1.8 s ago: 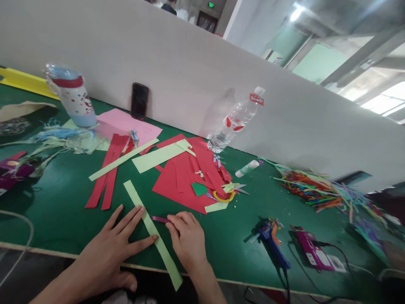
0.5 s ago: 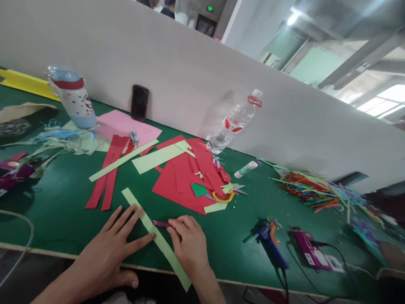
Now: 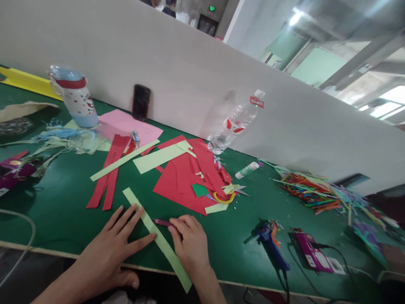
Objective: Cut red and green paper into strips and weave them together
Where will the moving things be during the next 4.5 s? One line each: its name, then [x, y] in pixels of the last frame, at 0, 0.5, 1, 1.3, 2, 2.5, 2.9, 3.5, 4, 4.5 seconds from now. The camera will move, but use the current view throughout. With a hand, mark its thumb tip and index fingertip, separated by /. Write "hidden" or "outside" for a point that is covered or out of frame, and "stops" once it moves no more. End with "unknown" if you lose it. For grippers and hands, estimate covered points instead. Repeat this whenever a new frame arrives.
slim purple craft knife: [163, 222] [159, 220] [157, 218] [157, 218] [157, 216] [158, 218] [156, 217] [156, 214] [152, 211] [161, 202]
left hand: [136, 283]/[153, 233] [137, 281]/[154, 233] [136, 284]/[154, 233] [136, 284]/[153, 232] [135, 282]/[154, 232] [137, 276]/[151, 227] [137, 273]/[151, 226] stops
right hand: [172, 225]/[168, 221] [169, 222]/[166, 218] [167, 220]/[165, 216] [167, 220]/[165, 215] [166, 218]/[164, 215] [165, 221]/[164, 217] [165, 219]/[162, 215] [164, 216]/[162, 212] [161, 213]/[160, 211] [169, 207]/[167, 202]

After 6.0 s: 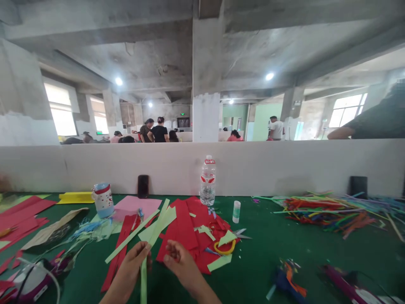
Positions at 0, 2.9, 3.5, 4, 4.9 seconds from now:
light green paper strip: [144, 269] [178, 241] [182, 233] [146, 259] [127, 248]
light green paper strip: [132, 236] hidden hidden [154, 228] [122, 215]
red paper strip: [123, 254] hidden [173, 241] [156, 235] [130, 241]
red paper strip: [116, 252] hidden hidden [154, 237] [126, 237]
right hand: [167, 253]/[167, 242] [173, 233]/[173, 235] [175, 233]/[179, 235] [179, 229]/[183, 224] [169, 228]/[168, 226]

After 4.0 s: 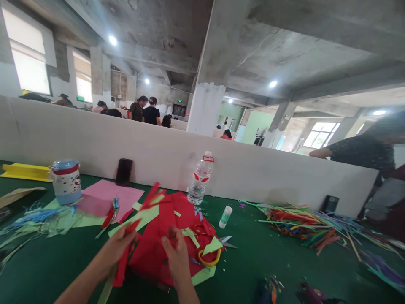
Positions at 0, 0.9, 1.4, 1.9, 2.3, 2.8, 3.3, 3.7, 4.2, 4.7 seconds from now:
light green paper strip: [114, 269] [90, 256] [94, 235] [137, 232] [152, 238] [139, 224] [122, 228] stops
light green paper strip: [130, 229] [94, 211] [100, 209] [135, 208] [133, 211] [130, 215] [116, 233] stops
red paper strip: [132, 236] [96, 246] [100, 230] [137, 220] [140, 218] [142, 217] [128, 226] stops
red paper strip: [128, 241] [93, 242] [98, 226] [107, 224] [113, 223] [119, 222] [107, 241] stops
slim purple craft knife: hidden [149, 224] [173, 204] stops
left hand: [134, 230]/[137, 227] [103, 218]/[101, 226] [109, 221]/[107, 229] [129, 242]/[136, 222] [131, 258]/[148, 230] [120, 233]/[125, 217] [128, 254]/[137, 236] [126, 253]/[133, 235] [124, 255]/[128, 235] [122, 262]/[126, 238]
right hand: [162, 235]/[167, 227] [149, 228]/[149, 226] [130, 227]/[137, 215] [121, 235]/[123, 229] [156, 216]/[154, 219] [197, 225]/[196, 221] [192, 234]/[188, 233] [196, 231]/[195, 225] [199, 235]/[197, 233] [206, 244]/[203, 244]

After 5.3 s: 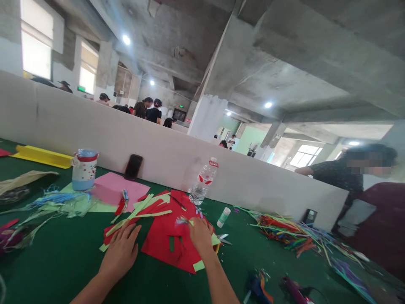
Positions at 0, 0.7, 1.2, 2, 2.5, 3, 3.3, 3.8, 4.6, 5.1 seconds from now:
light green paper strip: [134, 218] [146, 212] [177, 243] [137, 267] [131, 266] [107, 256] [108, 257] [125, 254] [143, 252] [143, 257]
red paper strip: [140, 213] [140, 213] [140, 213] [140, 213] [140, 213] [132, 224] [134, 225] [159, 220] [143, 245] [143, 241]
small blue and green paper flower: [185, 221] [176, 215] stops
left hand: [131, 242]/[139, 226] [142, 212]/[139, 206] [160, 246]/[156, 254] [140, 261]/[140, 254] [144, 249]/[139, 260] [112, 239]/[111, 238] [113, 238]/[113, 237] [139, 240]/[136, 237] [156, 240]/[155, 248] [152, 234]/[152, 251]
right hand: [192, 224]/[190, 221] [159, 233]/[159, 231] [158, 232]/[150, 233] [152, 231]/[141, 241] [145, 239]/[142, 248] [143, 226]/[134, 217] [142, 224]/[136, 225] [162, 224]/[156, 229] [150, 244]/[154, 246] [154, 240]/[152, 244]

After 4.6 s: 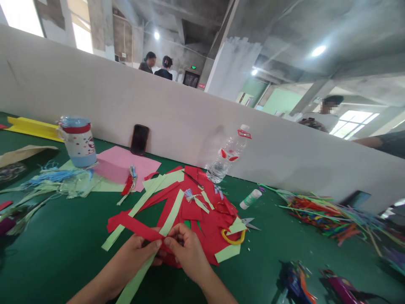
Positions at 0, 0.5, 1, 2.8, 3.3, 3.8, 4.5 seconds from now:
light green paper strip: [155, 247] [155, 253] [159, 262] [141, 266] [138, 270] [136, 275] [142, 269]
left hand: [169, 240]/[169, 243] [164, 231]/[166, 246] [160, 229]/[162, 244] [162, 235]/[159, 250] [162, 235]/[158, 255] [163, 235]/[158, 248] [163, 238]/[162, 249]
right hand: [163, 238]/[169, 239] [167, 236]/[165, 239] [171, 238]/[164, 236] [181, 224]/[178, 211] [200, 217]/[199, 207] [165, 244]/[164, 229] [169, 237]/[168, 231]

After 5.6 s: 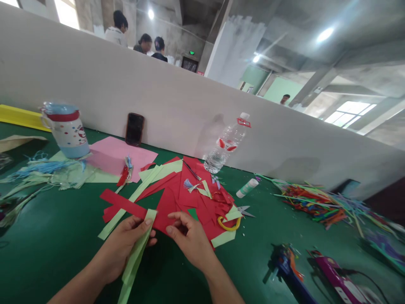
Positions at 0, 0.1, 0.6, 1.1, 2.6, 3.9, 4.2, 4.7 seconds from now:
light green paper strip: [137, 251] [138, 251] [138, 255] [148, 255] [145, 255] [143, 260] [141, 262] [124, 229]
red paper strip: [146, 215] [155, 219] [154, 221] [167, 217] [161, 225] [163, 231] [161, 229] [182, 224]
left hand: [157, 219]/[152, 221] [158, 221]/[155, 213] [161, 231]/[157, 211] [163, 227]/[165, 227] [166, 231]/[162, 242] [167, 235]/[163, 250] [167, 235]/[162, 249] [137, 203]/[134, 208]
right hand: [167, 227]/[167, 218] [168, 229]/[166, 217] [167, 229]/[165, 216] [172, 217]/[170, 223] [164, 232]/[163, 224] [163, 230]/[164, 233] [164, 233]/[163, 229] [185, 232]/[189, 234]

